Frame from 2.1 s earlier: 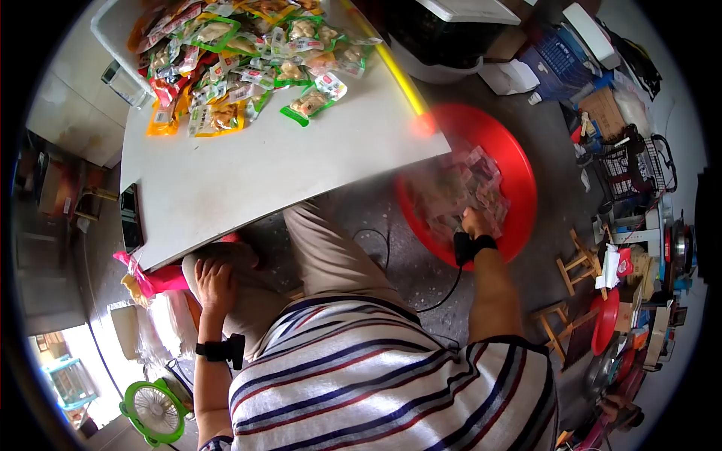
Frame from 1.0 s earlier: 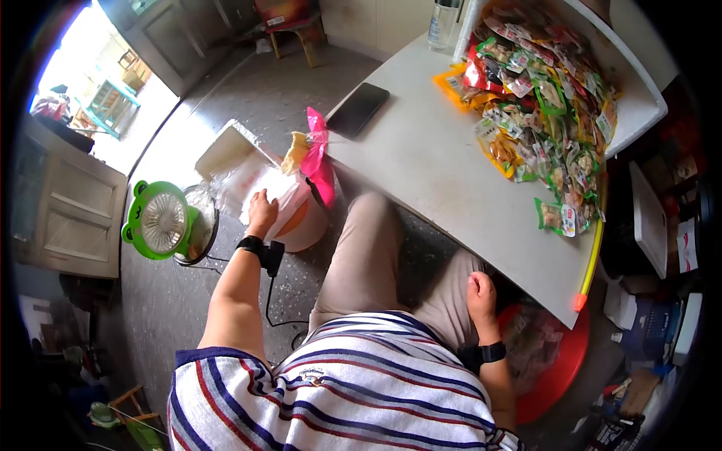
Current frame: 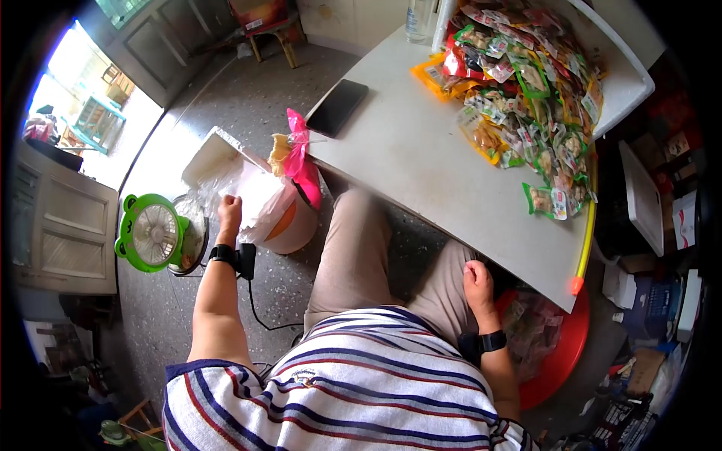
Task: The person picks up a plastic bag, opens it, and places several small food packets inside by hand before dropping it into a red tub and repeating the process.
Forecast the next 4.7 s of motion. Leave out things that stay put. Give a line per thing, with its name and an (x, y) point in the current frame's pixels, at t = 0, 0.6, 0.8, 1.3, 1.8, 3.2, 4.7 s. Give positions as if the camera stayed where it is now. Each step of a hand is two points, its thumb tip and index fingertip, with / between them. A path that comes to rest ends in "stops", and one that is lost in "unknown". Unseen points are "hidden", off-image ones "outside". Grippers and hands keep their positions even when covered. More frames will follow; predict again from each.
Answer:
clear plastic bag: (259, 196) (380, 210) (441, 200) (439, 186) (435, 182) (449, 183) (443, 180)
green snack packet with white label: (545, 202) (545, 202) (545, 202) (545, 202) (545, 202) (535, 203) (487, 215)
left hand: (238, 197)/(235, 202) (314, 184)/(310, 189) (385, 168)/(381, 173) (444, 190)/(441, 175) (469, 212)/(457, 204) (465, 210)/(462, 203) (464, 204)/(463, 200)
right hand: (468, 270)/(469, 265) (469, 251)/(469, 242) (498, 234)/(482, 230) (470, 207)/(471, 202) (471, 203)/(471, 194) (548, 215)/(547, 209) (492, 224)/(496, 210)

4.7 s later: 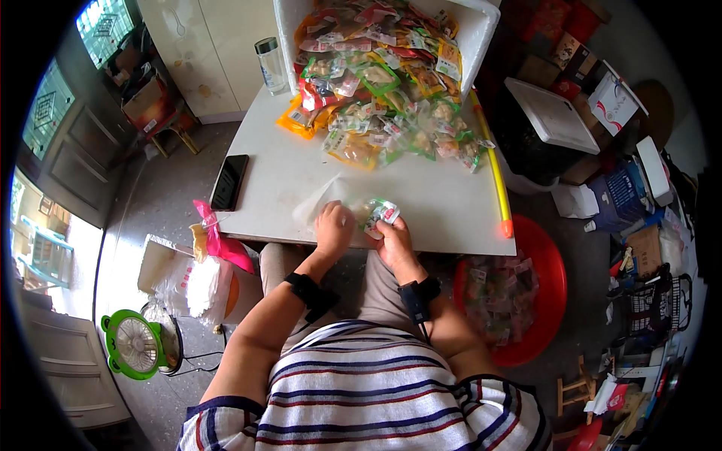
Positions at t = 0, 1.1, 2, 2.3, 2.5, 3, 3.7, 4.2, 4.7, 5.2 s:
clear plastic bag: (324, 206) (339, 196) (335, 189) (333, 191) (335, 190) (331, 195) (330, 199) (325, 203) (328, 204) (333, 206)
green snack packet with white label: (375, 215) (343, 194) (343, 189) (342, 190) (343, 191) (337, 193) (332, 195) (332, 197) (333, 198) (324, 194)
green snack packet with round pieces: (473, 156) (473, 156) (471, 144) (462, 158) (437, 195) (431, 198) (425, 194) (394, 219) (384, 220) (349, 215)
left hand: (351, 217)/(349, 214) (361, 223)/(360, 218) (354, 228)/(355, 211) (353, 228)/(354, 212) (350, 229)/(353, 212) (343, 233)/(340, 219) (353, 224)/(352, 224) (357, 218)/(357, 222) (365, 221)/(362, 219) (365, 231)/(362, 230)
right hand: (379, 221)/(379, 208) (364, 211)/(360, 204) (463, 163)/(467, 156) (463, 176)/(462, 172) (447, 213)/(444, 209) (452, 212)/(459, 212) (436, 203)/(437, 192) (412, 225)/(406, 212) (396, 219)/(391, 209) (373, 221)/(368, 221)

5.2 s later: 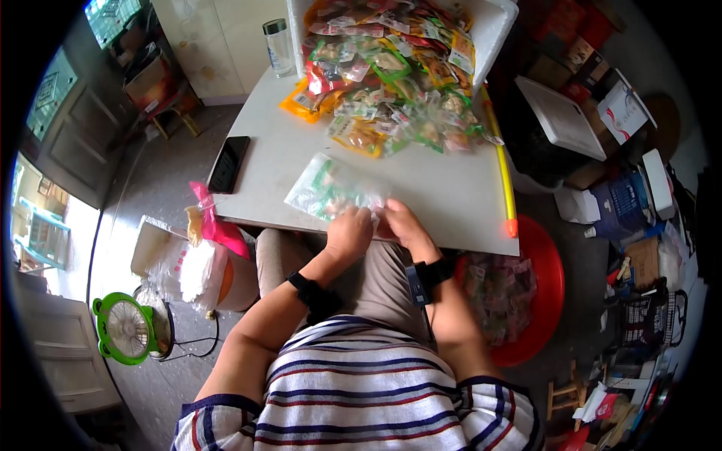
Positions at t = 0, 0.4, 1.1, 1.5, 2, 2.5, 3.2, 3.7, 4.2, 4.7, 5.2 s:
clear plastic bag: (335, 193) (336, 192) (336, 194) (332, 190) (374, 214) (434, 298) (494, 308) (528, 271) hidden hidden hidden
green snack packet with round pieces: (353, 203) (341, 196) (332, 193) (330, 191) (368, 227) (430, 298) (490, 310) hidden hidden hidden hidden
left hand: (368, 221)/(364, 220) (364, 226)/(362, 224) (355, 239)/(361, 225) (344, 228)/(348, 219) (349, 185)/(353, 183) (359, 275)/(368, 267) (306, 265)/(310, 254) (309, 264)/(312, 254) (274, 252)/(271, 244) (204, 268)/(193, 261) (192, 274)/(195, 277)
right hand: (376, 211)/(371, 210) (361, 209)/(357, 207) (390, 203)/(383, 189) (384, 205)/(382, 203) (419, 203)/(420, 189) (452, 295)/(458, 294) (507, 310)/(509, 310) (526, 277)/(528, 276) (438, 278)/(440, 276) (398, 275)/(398, 270) (397, 273)/(396, 268)

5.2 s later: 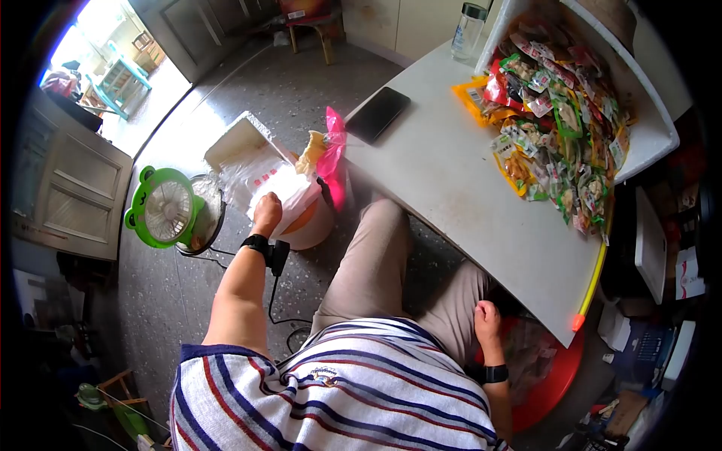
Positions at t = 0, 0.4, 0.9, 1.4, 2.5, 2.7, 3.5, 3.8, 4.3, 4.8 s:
clear plastic bag with red print: (279, 187) (276, 179) (424, 201) (513, 281) (487, 187) (489, 184) (465, 192) (468, 189) (470, 185) (471, 182)
left hand: (275, 197)/(275, 200) (250, 181)/(253, 184) (376, 185)/(388, 186) (485, 270)/(499, 271) (442, 187)/(447, 185) (464, 189)/(466, 189) (461, 219)/(455, 216) (475, 221)/(472, 210) (479, 212)/(475, 213) (474, 214)/(475, 213)
right hand: (478, 308)/(480, 304) (485, 308)/(487, 303) (486, 286)/(484, 276) (555, 273)/(538, 262) (505, 222)/(516, 213) (487, 228)/(493, 221) (486, 228)/(496, 226) (482, 226)/(488, 217) (503, 211)/(499, 205) (509, 174)/(515, 169)

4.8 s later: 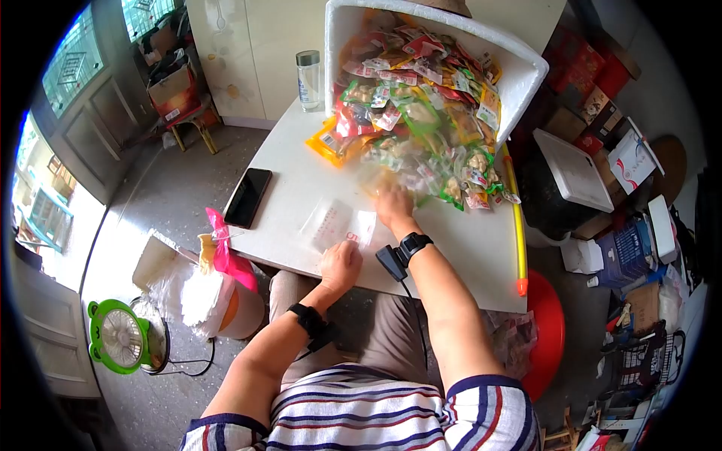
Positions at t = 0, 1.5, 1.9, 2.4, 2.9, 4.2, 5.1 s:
clear plastic bag with red print: (337, 225) (350, 242) (358, 241) (357, 247) (356, 257) (361, 240) (374, 249)
small yellow snack packet: (385, 183) (423, 258) (419, 274) (428, 272) (415, 283) (401, 272) (387, 255)
left hand: (354, 251)/(354, 250) (368, 263)/(368, 252) (378, 277)/(388, 268) (380, 272)/(388, 242) (389, 272)/(395, 251) (374, 271)/(373, 268) (385, 283)/(389, 278)
right hand: (380, 197)/(384, 190) (431, 272)/(431, 264) (435, 268)/(436, 264) (438, 282)/(445, 267) (427, 287)/(426, 272) (419, 273)/(419, 261) (410, 271)/(410, 265)

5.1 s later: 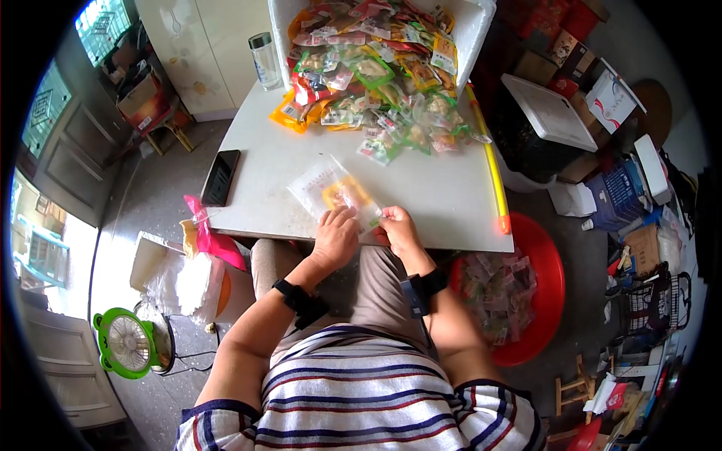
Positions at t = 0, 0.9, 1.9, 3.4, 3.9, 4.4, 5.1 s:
small yellow snack packet: (351, 203) (340, 184) (340, 183) (332, 190) (336, 190) (339, 189) (330, 188)
larger yellow snack packet: hidden hidden (427, 158) (386, 236) (405, 230) (394, 232) (352, 214)
left hand: (354, 231)/(357, 225) (348, 217)/(348, 210) (348, 216)/(349, 210) (371, 226)/(376, 214) (359, 224)/(351, 216) (353, 224)/(349, 225) (358, 234)/(352, 234)
right hand: (380, 218)/(379, 213) (448, 160)/(449, 157) (450, 170)/(452, 169) (419, 252)/(406, 238) (425, 240)/(424, 233) (412, 237)/(410, 232) (380, 225)/(378, 221)

